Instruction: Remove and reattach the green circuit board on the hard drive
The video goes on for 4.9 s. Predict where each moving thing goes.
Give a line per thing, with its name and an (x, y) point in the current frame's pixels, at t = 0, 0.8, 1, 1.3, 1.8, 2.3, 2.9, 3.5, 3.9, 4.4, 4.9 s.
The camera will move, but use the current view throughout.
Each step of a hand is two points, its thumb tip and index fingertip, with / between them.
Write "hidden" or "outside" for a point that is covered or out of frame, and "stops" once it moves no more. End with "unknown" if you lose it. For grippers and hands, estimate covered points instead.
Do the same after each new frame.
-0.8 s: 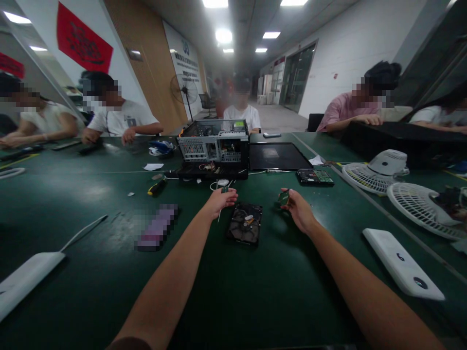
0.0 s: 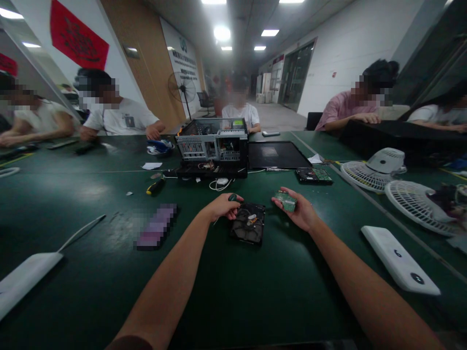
black hard drive: (249, 224) (260, 228) stops
green circuit board: (285, 201) (268, 204) (262, 208) (264, 205) (263, 207) stops
left hand: (240, 206)/(244, 199) (250, 201)/(252, 198) (251, 204)/(251, 202) (251, 202)/(251, 201) (250, 205)/(250, 200) (252, 205)/(251, 200) (251, 204)/(249, 199) (251, 206)/(249, 201) (250, 207)/(249, 202) (249, 205)/(248, 203) (250, 203)/(248, 199)
right hand: (288, 193)/(284, 188) (272, 203)/(272, 196) (269, 206)/(270, 202) (270, 204)/(274, 202) (270, 203)/(270, 199) (268, 208)/(266, 202) (267, 210)/(265, 202) stops

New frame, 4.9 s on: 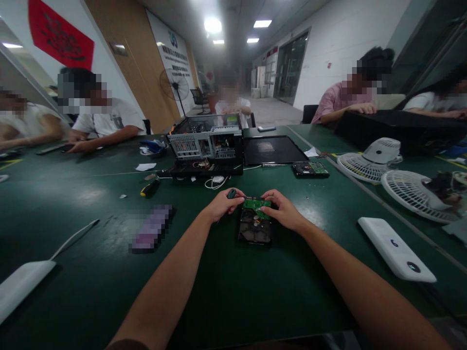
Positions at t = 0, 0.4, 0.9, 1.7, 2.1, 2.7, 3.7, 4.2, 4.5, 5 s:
green circuit board: (258, 206) (259, 205) (264, 200) (276, 201) (278, 204) (281, 210) (265, 210) (262, 214) stops
green-handled screwdriver: (231, 195) (231, 195) (236, 192) (236, 207) (236, 207) (233, 205) (234, 200) stops
left hand: (245, 199)/(244, 196) (246, 201)/(248, 196) (249, 197)/(249, 195) (242, 220)/(238, 223) (242, 217)/(237, 219) (240, 215)/(235, 216) (245, 202)/(238, 202) (245, 199)/(236, 201) stops
right hand: (262, 209)/(262, 198) (263, 205)/(262, 194) (268, 203)/(264, 189) (275, 197)/(274, 195) (276, 199)/(276, 198) (275, 204)/(278, 204) (268, 206)/(270, 201) (263, 210)/(264, 197) stops

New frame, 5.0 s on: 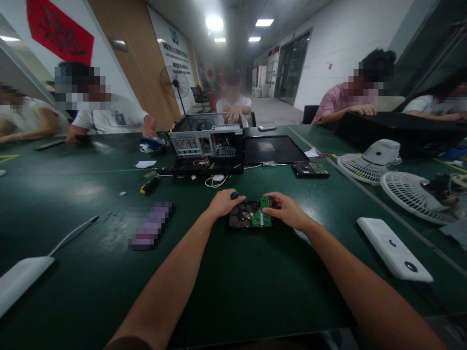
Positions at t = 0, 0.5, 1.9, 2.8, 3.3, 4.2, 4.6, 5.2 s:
right hand: (263, 210)/(262, 197) (262, 212)/(263, 200) (313, 185)/(323, 182) (301, 197)/(302, 201) (320, 195)/(315, 191) (307, 197)/(308, 198) stops

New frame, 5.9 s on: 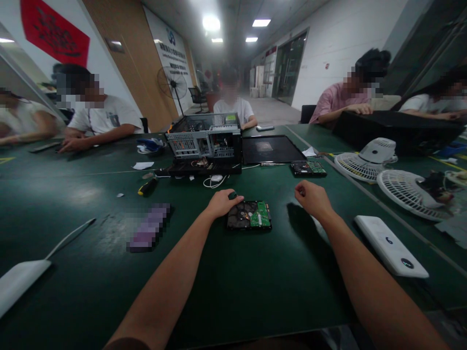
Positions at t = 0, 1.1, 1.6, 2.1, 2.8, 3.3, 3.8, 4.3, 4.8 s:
green-handled screwdriver: (232, 195) (237, 199) (237, 198) (236, 198) (260, 195) (280, 185) (286, 186) (289, 181) (282, 182)
left hand: (243, 197)/(237, 200) (248, 200)/(244, 202) (248, 200)/(244, 202) (248, 200)/(244, 202) (261, 206)/(267, 184) (281, 224)/(284, 205) (292, 262)/(291, 233) (287, 257)/(284, 227) (287, 256)/(284, 224)
right hand: (296, 192)/(295, 190) (269, 201)/(266, 202) (268, 204)/(267, 205) (268, 203)/(268, 205) (262, 201)/(261, 196) (286, 181)/(288, 180) (280, 185)/(283, 182) (284, 177)/(288, 176) (277, 183)/(287, 169)

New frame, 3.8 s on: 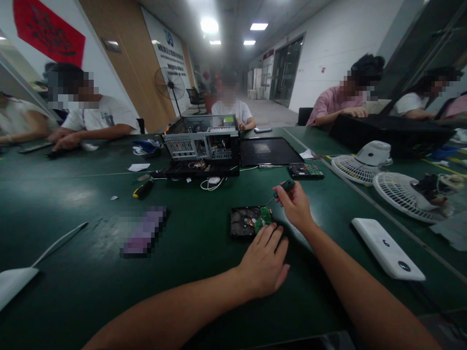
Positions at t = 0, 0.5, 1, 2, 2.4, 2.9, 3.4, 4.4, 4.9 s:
green-handled screwdriver: (285, 189) (287, 183) (280, 185) (283, 182) (287, 180) (250, 191) (242, 183) (274, 197) (273, 196)
left hand: (291, 266)/(289, 237) (285, 261)/(283, 231) (286, 260)/(282, 227) (284, 257)/(278, 223) (283, 253)/(276, 219) stops
right hand: (279, 188)/(281, 185) (283, 179)/(286, 178) (275, 186)/(285, 171) (278, 185)/(289, 170) (282, 183)/(295, 170) (283, 187)/(279, 180) (243, 185)/(239, 182) (264, 200)/(264, 199) (264, 197)/(265, 197)

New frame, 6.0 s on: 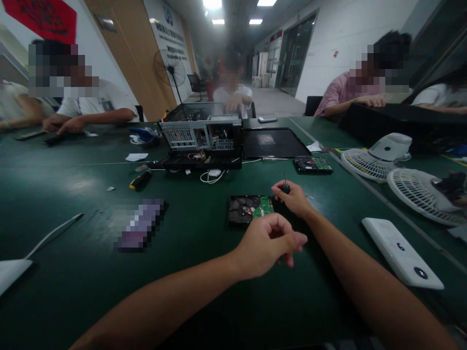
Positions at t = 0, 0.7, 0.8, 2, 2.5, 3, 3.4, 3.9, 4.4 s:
green-handled screwdriver: (285, 188) (276, 194) (275, 194) (286, 184) (289, 181) stops
left hand: (305, 235)/(293, 238) (286, 238)/(284, 234) (281, 235)/(283, 224) (278, 237)/(281, 220) stops
right hand: (273, 187)/(275, 189) (266, 195)/(266, 195) (265, 196)/(265, 196) (281, 184)/(284, 178) (284, 180)/(291, 168) (286, 180)/(304, 161) (282, 183)/(299, 163) (283, 187)/(275, 176) (281, 184)/(297, 165)

